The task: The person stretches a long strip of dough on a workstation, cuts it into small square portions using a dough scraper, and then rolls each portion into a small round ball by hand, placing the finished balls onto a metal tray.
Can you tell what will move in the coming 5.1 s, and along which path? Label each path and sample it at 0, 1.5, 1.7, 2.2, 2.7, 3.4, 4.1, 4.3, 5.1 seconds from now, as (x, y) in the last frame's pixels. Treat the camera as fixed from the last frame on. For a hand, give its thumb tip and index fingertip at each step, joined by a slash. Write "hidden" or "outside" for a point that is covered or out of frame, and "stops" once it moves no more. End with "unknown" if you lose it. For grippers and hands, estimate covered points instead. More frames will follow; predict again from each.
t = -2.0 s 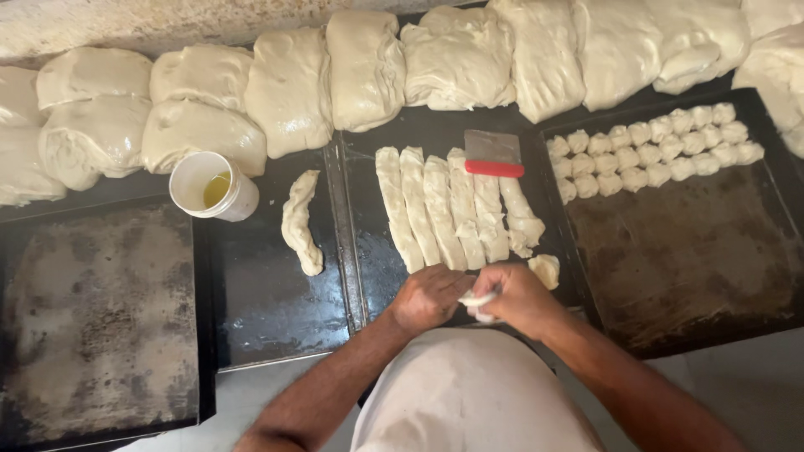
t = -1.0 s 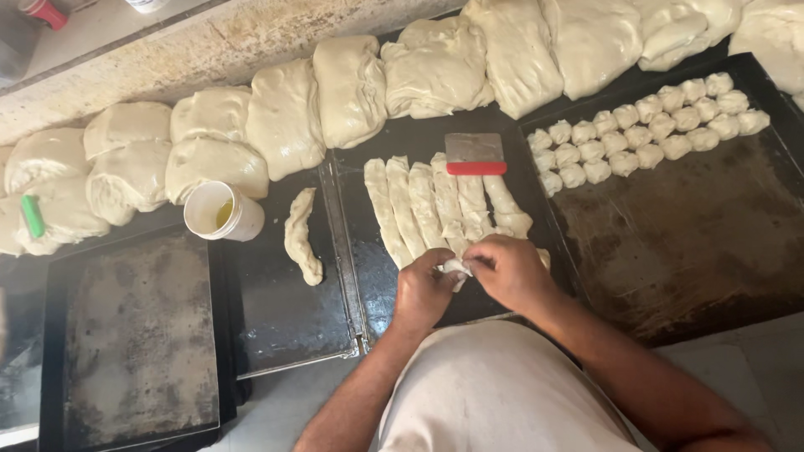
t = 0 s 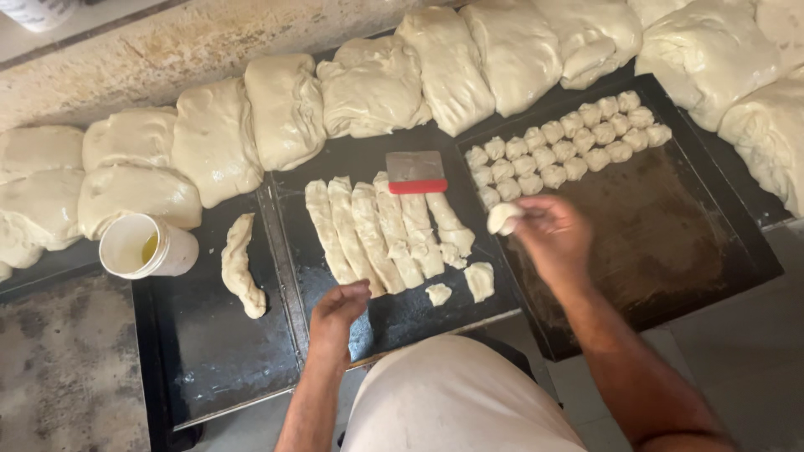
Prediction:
small dough ball: (480, 280) (415, 306) (420, 300) (415, 284) (417, 284) (426, 267) (421, 263) (430, 274) (537, 199)
left hand: (361, 302)/(367, 288) (396, 309)/(398, 294) (421, 309)/(410, 292) (403, 302)/(406, 282) (397, 310)/(388, 288) (404, 311)/(386, 262) (397, 269)/(403, 252) (400, 279)/(412, 274) (380, 285)/(383, 276)
right hand: (511, 219)/(518, 205) (421, 307)/(416, 290) (427, 294)/(422, 284) (408, 299)/(409, 279) (407, 289)/(408, 281) (421, 261)/(428, 256) (413, 284)/(407, 276) (415, 279)/(413, 257) (578, 167)/(579, 172)

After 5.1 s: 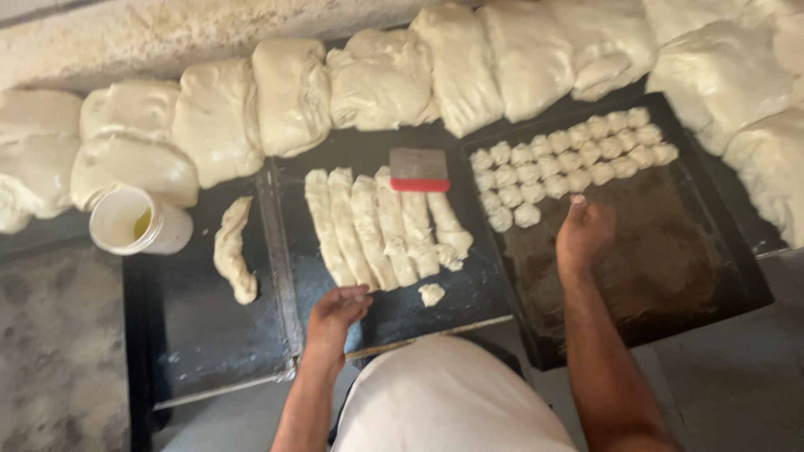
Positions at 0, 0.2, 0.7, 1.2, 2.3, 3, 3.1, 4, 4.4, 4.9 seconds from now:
small dough lump: (431, 294) (431, 294) (376, 300) (352, 286) (342, 298) (386, 310) (377, 309) (359, 323) (379, 312) (365, 302)
left hand: (361, 299)/(365, 289) (358, 298)/(363, 288) (358, 305)/(361, 297) (348, 297)/(340, 279) (337, 304)/(331, 291) (384, 315)/(382, 299) (375, 310)/(377, 293) (353, 321)/(361, 308) (382, 320)/(378, 301) (368, 318)/(364, 293)
right hand: (572, 198)/(572, 203) (470, 269)/(472, 262) (373, 303)/(367, 290) (387, 286)/(379, 275) (400, 254)/(399, 246) (389, 303)/(384, 294) (379, 321)/(376, 300) (421, 285)/(422, 271) (453, 280)/(453, 272) (449, 314)/(452, 283)

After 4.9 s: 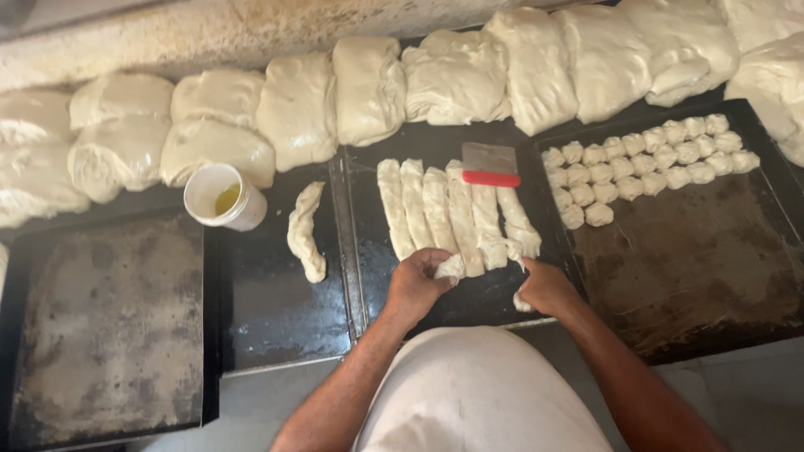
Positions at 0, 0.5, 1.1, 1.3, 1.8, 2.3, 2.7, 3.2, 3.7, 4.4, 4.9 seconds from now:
small dough lump: (450, 267) (458, 271) (475, 258) (477, 259) (626, 220) (602, 208) (606, 211) stops
long dough strip: (394, 210) (394, 210) (394, 210) (394, 210) (394, 210) (394, 210) (394, 210) (394, 210) (394, 210) (394, 210) (377, 239)
left hand: (451, 284)/(445, 261) (455, 280)/(450, 258) (477, 262)/(478, 244) (467, 272)/(482, 259) (389, 271)/(395, 261) (433, 284)/(433, 275) (414, 288)/(416, 279) (389, 286)/(391, 279) (398, 293)/(400, 287) (357, 321)/(360, 315) (361, 260)/(349, 248)
right hand: (521, 292)/(523, 262) (460, 270)/(459, 253) (499, 268)/(497, 260) (484, 266)/(484, 244) (630, 223)/(646, 214) (613, 202)/(616, 201) (605, 218)/(609, 215) (496, 240)/(486, 233) (487, 246)/(480, 235) (386, 188)/(385, 172) (351, 220)/(355, 200)

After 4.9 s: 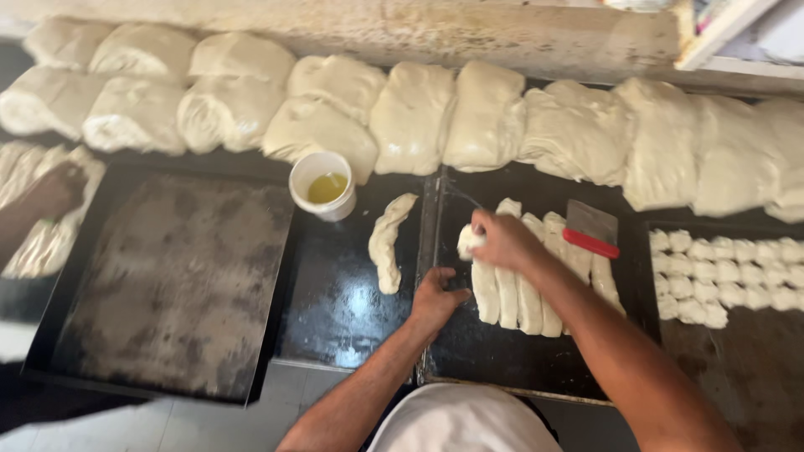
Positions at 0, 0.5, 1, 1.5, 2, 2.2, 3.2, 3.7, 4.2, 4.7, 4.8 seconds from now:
red-handled dough scraper: (592, 229) (592, 229) (592, 229) (592, 229) (592, 229) (592, 229) (592, 229) (567, 220) (547, 222) (429, 326) (435, 331)
long dough strip: (481, 274) (599, 341) (536, 346) (498, 338) (500, 340) (486, 343) (469, 348) (490, 348) stops
left hand: (467, 293)/(451, 274) (537, 339)/(532, 333) (534, 357)/(519, 357) (461, 344)/(448, 342) (415, 334)/(414, 328) (392, 333)/(396, 326) (307, 327)/(307, 317) (327, 324)/(325, 317) (324, 317)/(322, 310) (322, 321)/(322, 314) (327, 324)/(327, 318)
right hand: (470, 250)/(478, 231) (766, 357)/(766, 333) (641, 379)/(629, 354) (551, 377)/(544, 344) (473, 366)/(469, 333) (436, 365)/(431, 330) (346, 358)/(328, 336) (574, 239)/(575, 200) (537, 232)/(546, 216) (424, 326)/(431, 300) (436, 326)/(442, 303)

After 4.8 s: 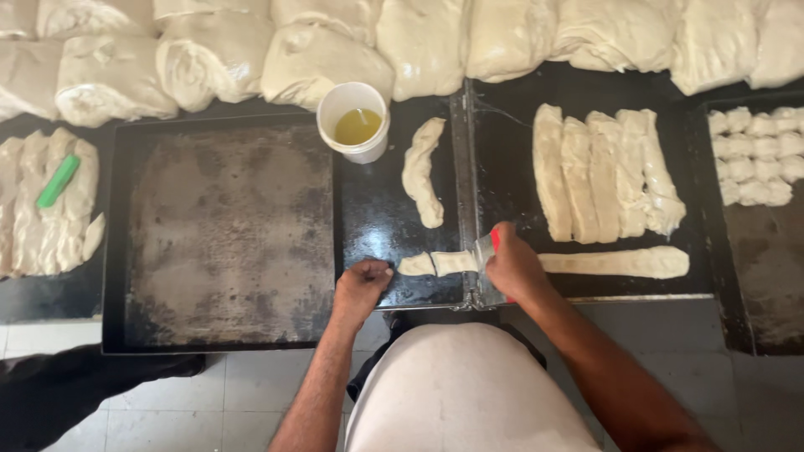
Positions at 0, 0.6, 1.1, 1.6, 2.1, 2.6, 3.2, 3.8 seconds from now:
red-handled dough scraper: (489, 257) (556, 273) (650, 274) (678, 262) (658, 248) (632, 147) stops
small square dough piece: (416, 265) (424, 265) (458, 255) (443, 255) (433, 259) (478, 261) (607, 263) (652, 242)
small dough scrap: hidden hidden hidden hidden hidden hidden (736, 230) (662, 241)
left hand: (387, 270)/(384, 263) (419, 258)/(413, 251) (469, 248)/(461, 242) (447, 244)/(432, 237) (439, 266)/(423, 258) (478, 269)/(480, 246) (610, 267)/(594, 250) (658, 259)/(642, 241)
right hand: (498, 254)/(501, 230) (576, 259)/(580, 240) (679, 260)/(688, 239) (716, 245)/(722, 225) (687, 221)/(701, 203) (655, 215)/(664, 198) (754, 236)/(748, 218) (664, 243)/(665, 228)

